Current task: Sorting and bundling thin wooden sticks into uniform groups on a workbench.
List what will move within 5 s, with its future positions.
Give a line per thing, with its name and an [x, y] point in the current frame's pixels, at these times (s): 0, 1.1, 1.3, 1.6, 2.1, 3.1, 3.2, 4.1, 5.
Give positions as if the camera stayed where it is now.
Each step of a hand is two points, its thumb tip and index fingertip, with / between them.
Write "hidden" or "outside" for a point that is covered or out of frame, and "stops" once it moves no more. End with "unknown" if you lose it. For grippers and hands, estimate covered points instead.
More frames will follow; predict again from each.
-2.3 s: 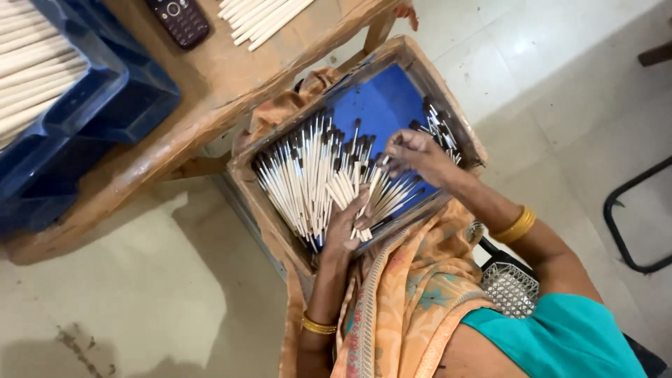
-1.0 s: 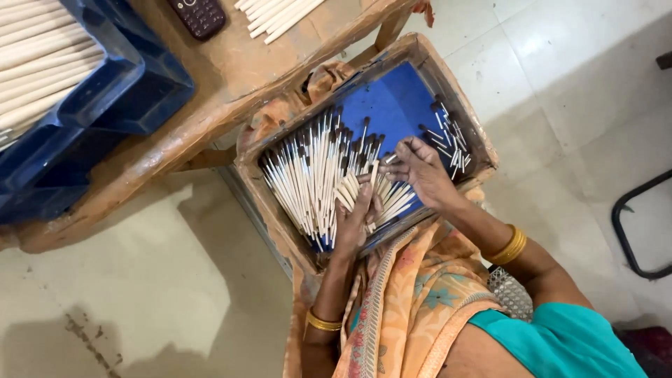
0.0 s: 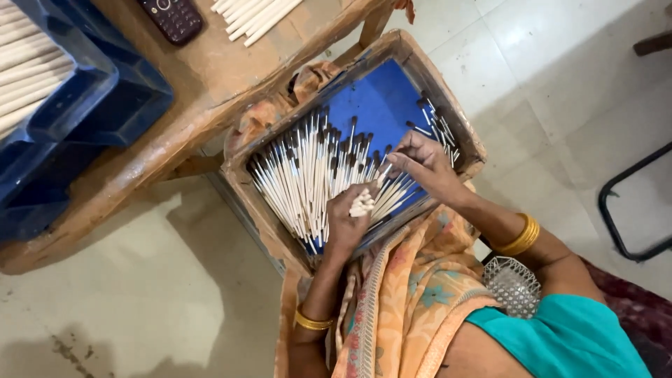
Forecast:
bunch of pale wooden sticks: [361, 203] [333, 209] [336, 205] [345, 193] [350, 196] [349, 204] [347, 199] [332, 210] [346, 198]
brush tip with metal ferrule: hidden hidden hidden [384, 143] [389, 149] [385, 159] [386, 157] hidden hidden
left hand: [370, 199]/[373, 183] [347, 209]/[347, 202] [348, 207]/[351, 200] [359, 190]/[364, 183] [359, 191]/[368, 184] [368, 196]/[368, 187] [366, 196]/[367, 188] [339, 217]/[336, 202] [365, 198]/[365, 188]
right hand: [394, 157]/[395, 155] [418, 137]/[425, 132] [425, 132]/[423, 126] [388, 143]/[382, 140] [393, 145]/[389, 148] [384, 162]/[384, 163] [383, 162]/[382, 163] [422, 140]/[422, 133] [378, 165]/[377, 164]

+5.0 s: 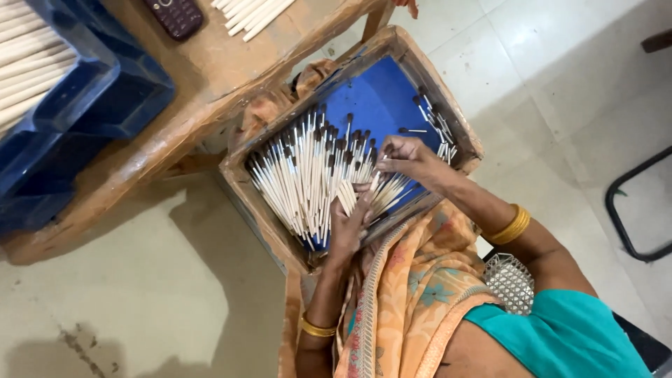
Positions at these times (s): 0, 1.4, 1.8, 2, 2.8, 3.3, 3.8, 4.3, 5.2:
bunch of pale wooden sticks: [349, 197] [331, 202] [345, 196] [347, 199] [337, 204] [357, 202] [330, 202] [339, 208] [326, 205]
brush tip with metal ferrule: hidden [360, 109] [377, 155] [379, 158] hidden hidden hidden hidden hidden
brush tip with metal ferrule: hidden hidden hidden hidden [378, 149] [376, 168] hidden hidden hidden
left hand: [367, 197]/[368, 188] [341, 195]/[342, 182] [355, 197]/[361, 190] [365, 199]/[366, 190] [351, 197]/[353, 184] [362, 200]/[362, 189] [341, 198]/[346, 193] [354, 203]/[360, 197] [342, 206]/[346, 200]
right hand: [381, 165]/[380, 164] [363, 114]/[364, 107] [378, 154]/[376, 156] [376, 164]/[377, 166] [381, 147]/[378, 147] [375, 166]/[376, 170] [405, 116]/[401, 109] [372, 160]/[368, 159] [381, 124]/[385, 117]

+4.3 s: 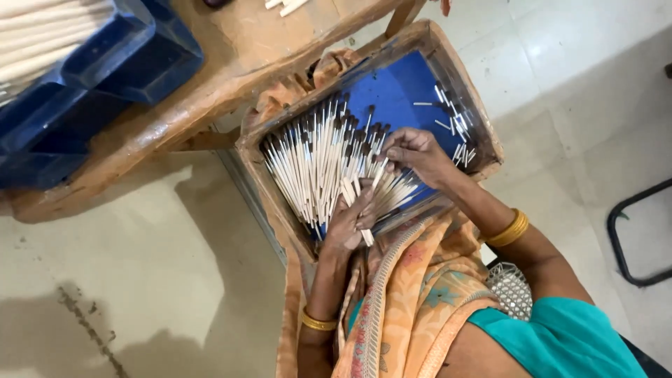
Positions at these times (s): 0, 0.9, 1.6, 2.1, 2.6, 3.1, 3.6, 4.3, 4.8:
bunch of pale wooden sticks: [353, 196] [337, 194] [352, 188] [340, 196] [360, 182] [361, 182] [342, 195] [355, 190] [345, 194]
brush tip with metal ferrule: hidden [409, 106] [391, 154] hidden hidden hidden hidden hidden hidden
brush tip with metal ferrule: hidden hidden hidden hidden [405, 130] [396, 154] hidden hidden hidden
brush tip with metal ferrule: hidden hidden hidden hidden [415, 68] [415, 68] [403, 106] [389, 152] hidden
left hand: [369, 192]/[375, 187] [354, 196]/[358, 191] [374, 191]/[376, 181] [349, 199]/[352, 193] [371, 185]/[378, 174] [380, 183]/[385, 180] [350, 199]/[355, 194] [372, 190]/[375, 181] [354, 198]/[358, 193]
right hand: [391, 151]/[387, 149] [402, 116]/[406, 110] [387, 156]/[386, 156] [427, 94]/[427, 86] [408, 123]/[408, 121] [396, 147]/[397, 148] [408, 78]/[403, 63] [387, 157]/[384, 159] [421, 129]/[423, 125]

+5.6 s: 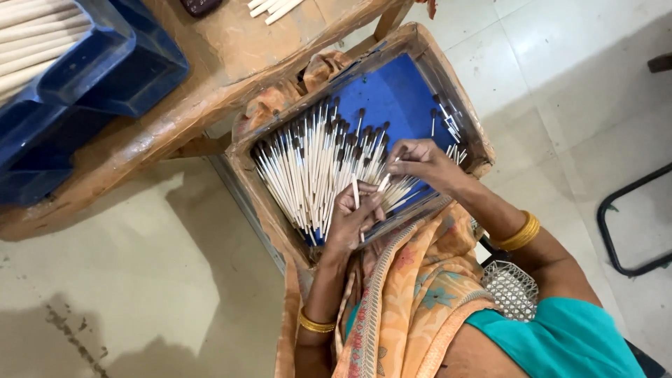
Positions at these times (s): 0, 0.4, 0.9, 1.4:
brush tip with metal ferrule: hidden hidden [391, 146] [384, 167]
left hand: [376, 194]/[379, 189] [356, 199]/[358, 195] [360, 194]/[366, 188] [371, 192]/[374, 197]
right hand: [392, 166]/[389, 166] [410, 142]/[419, 135] [391, 148]/[387, 144] [384, 168]/[382, 166]

